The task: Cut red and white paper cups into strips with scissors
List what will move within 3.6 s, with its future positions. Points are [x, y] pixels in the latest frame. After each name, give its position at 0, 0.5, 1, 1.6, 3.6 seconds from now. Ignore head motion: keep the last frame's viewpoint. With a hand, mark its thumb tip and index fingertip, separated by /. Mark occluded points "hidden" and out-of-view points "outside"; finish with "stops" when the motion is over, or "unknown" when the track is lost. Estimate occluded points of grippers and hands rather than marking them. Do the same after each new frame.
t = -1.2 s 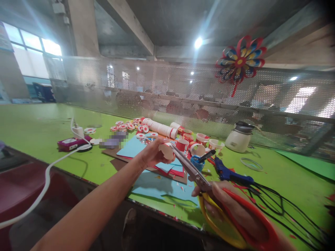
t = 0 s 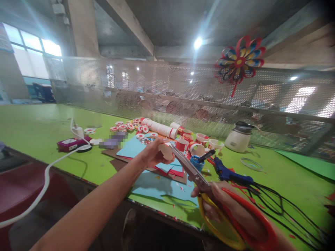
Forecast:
right hand: [209, 186]/[196, 198] [209, 186]/[197, 197] [207, 185]/[198, 199] [205, 186]/[199, 199] [208, 188]/[204, 204]

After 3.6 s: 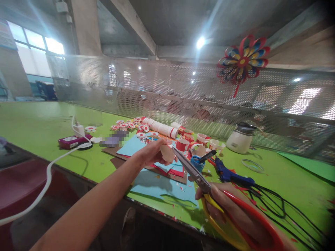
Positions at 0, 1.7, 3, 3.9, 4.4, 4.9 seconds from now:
large scissors with red and yellow handles: [210, 192] [213, 184] [214, 177] [208, 182] [219, 191] [217, 189]
round white paper cup base with red trim: [167, 153] [169, 147] [177, 144] [164, 133] [164, 138] [170, 147]
left hand: [169, 143]/[172, 156] [169, 137]/[179, 150] [179, 155]/[184, 141] [171, 136]/[165, 127] [172, 141]/[163, 136] [178, 153]/[171, 146]
right hand: [208, 188]/[204, 205] [206, 187]/[207, 197] [204, 178]/[211, 193] [202, 179]/[203, 172] [218, 196]/[213, 183] [219, 190]/[208, 179]

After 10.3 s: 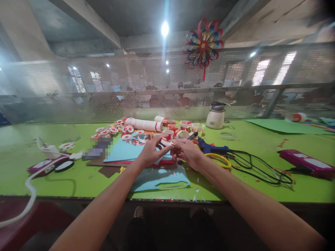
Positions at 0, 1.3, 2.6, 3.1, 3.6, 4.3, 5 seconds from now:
large scissors with red and yellow handles: [214, 160] [214, 160] [214, 160] [214, 160] [214, 160] [200, 163] [189, 143]
round white paper cup base with red trim: [166, 143] [163, 143] [165, 138] [164, 139] [156, 132] [150, 121] [150, 129]
left hand: [171, 148]/[169, 136] [169, 145]/[165, 139] [159, 134]/[168, 133] [158, 133]/[168, 134] [150, 128]/[156, 126] [142, 116]/[155, 113] [147, 124]/[154, 121]
right hand: [170, 140]/[167, 145] [170, 148]/[169, 143] [171, 142]/[170, 138] [170, 140]/[169, 137] [180, 146]/[177, 145] [209, 165]/[198, 160] [188, 152]/[186, 142]

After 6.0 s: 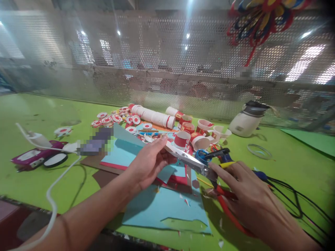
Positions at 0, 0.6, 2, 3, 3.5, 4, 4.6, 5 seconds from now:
large scissors with red and yellow handles: [214, 175] [214, 181] [215, 184] stops
right hand: [219, 186]/[209, 166] [230, 187]/[210, 168] [227, 190]/[209, 171] [225, 194]/[207, 175] [223, 196]/[207, 178] [224, 195]/[208, 178] [221, 197]/[207, 179] [223, 194]/[207, 174]

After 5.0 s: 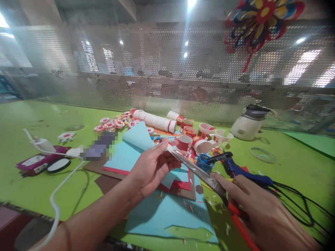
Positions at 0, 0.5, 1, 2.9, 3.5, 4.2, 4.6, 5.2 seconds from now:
large scissors with red and yellow handles: [220, 191] [221, 191] [221, 193] hidden [234, 187] [224, 194] [220, 197] [217, 188]
round white paper cup base with red trim: [173, 151] [173, 152] [173, 152] [174, 152] [172, 148] [167, 146] [169, 151] [171, 155]
left hand: [171, 141]/[180, 142] [171, 141]/[177, 143] [171, 142]/[178, 142] [169, 142]/[176, 144] [181, 154]/[178, 134] [166, 136]/[174, 138] [169, 143]/[179, 139] [173, 143]/[179, 137]
right hand: [228, 200]/[211, 179] [229, 201]/[212, 183] [229, 204]/[213, 185] unknown

